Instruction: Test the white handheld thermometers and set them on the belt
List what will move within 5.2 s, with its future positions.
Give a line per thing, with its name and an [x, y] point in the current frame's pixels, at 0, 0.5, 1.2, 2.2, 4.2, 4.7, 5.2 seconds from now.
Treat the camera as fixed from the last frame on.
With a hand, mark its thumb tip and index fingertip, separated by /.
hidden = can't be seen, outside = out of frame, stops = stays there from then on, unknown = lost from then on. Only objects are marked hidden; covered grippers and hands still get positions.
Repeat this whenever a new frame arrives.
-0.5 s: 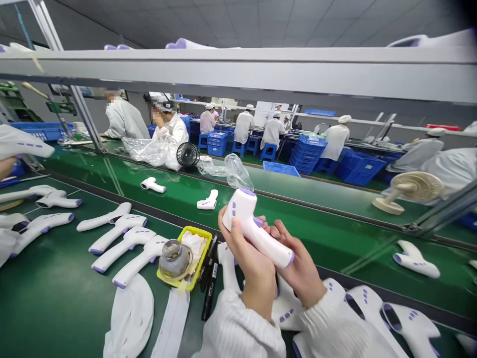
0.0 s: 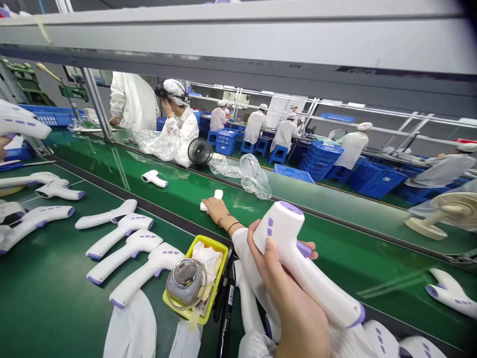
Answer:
white and purple thermometer: [302, 261] [318, 256] [317, 256] [218, 216] stops
white and purple thermometer: [214, 199] [325, 226] outside outside outside [325, 265] [321, 263]
white and purple thermometer: [452, 294] [452, 294] [452, 294] [452, 294] [452, 294] [452, 294] [313, 234]
left hand: [263, 237]/[257, 225] [319, 240]/[292, 221] [357, 272]/[332, 252] outside unknown
right hand: [204, 212]/[200, 203] [319, 220]/[310, 224] outside outside outside unknown

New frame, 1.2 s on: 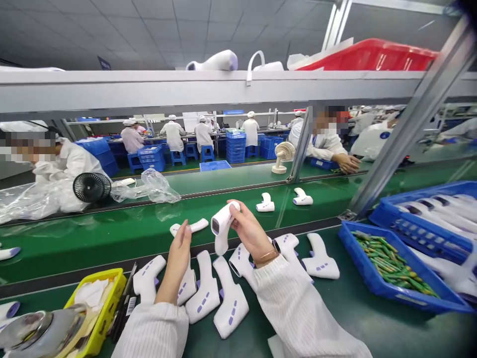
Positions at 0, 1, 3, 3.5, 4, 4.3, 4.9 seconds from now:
white and purple thermometer: [189, 228] [57, 251] stops
white and purple thermometer: [222, 225] [215, 237] [129, 253] [126, 239] [132, 239] [151, 234] [181, 225]
white and purple thermometer: [265, 204] [265, 204] [265, 204] [265, 204] [196, 212] [213, 216] [219, 226]
left hand: [190, 225]/[190, 220] [228, 242]/[217, 213] unknown
right hand: [230, 203]/[229, 202] [224, 214]/[217, 208] [180, 249]/[174, 258] unknown

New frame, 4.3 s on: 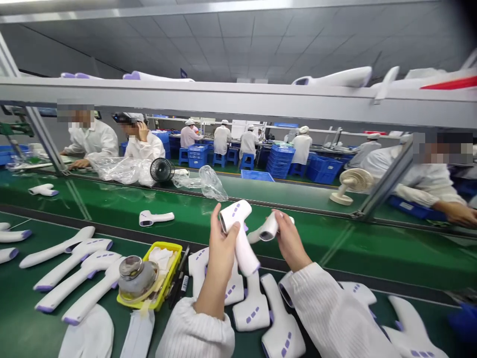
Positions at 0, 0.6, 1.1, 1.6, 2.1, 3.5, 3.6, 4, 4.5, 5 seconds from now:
white and purple thermometer: [238, 231] [240, 228] [155, 213] stops
white and purple thermometer: [267, 229] [279, 244] [281, 246] [283, 249] [283, 249] [238, 238] [217, 233] [184, 229] [190, 228] [241, 230]
white and purple thermometer: [297, 231] [297, 231] [297, 231] [297, 231] [297, 231] [297, 231] [297, 231] [214, 216] [254, 226] [305, 239]
left hand: [239, 219]/[219, 203] [250, 230]/[241, 221] [314, 260]/[296, 227] [319, 264]/[300, 230] [318, 262]/[295, 227] unknown
right hand: [275, 213]/[270, 212] [308, 224]/[298, 222] [312, 227]/[296, 220] [311, 234]/[300, 225] [314, 240]/[298, 224] [262, 269]/[249, 259] [249, 247]/[248, 251] [203, 224]/[198, 219] unknown

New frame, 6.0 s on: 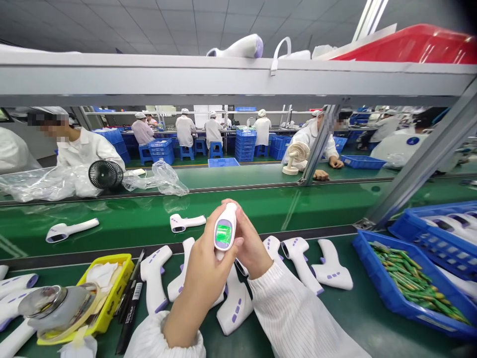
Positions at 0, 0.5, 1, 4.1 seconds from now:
white and purple thermometer: [225, 228] [226, 234] [224, 233] [181, 232]
white and purple thermometer: [154, 274] [154, 274] [154, 274] [239, 216]
left hand: [237, 236]/[228, 206] [238, 241]/[231, 208] [239, 240]/[229, 208] [188, 219]/[180, 208]
right hand: [237, 205]/[225, 204] [238, 213]/[232, 204] [237, 216]/[230, 204] [240, 199]/[243, 190]

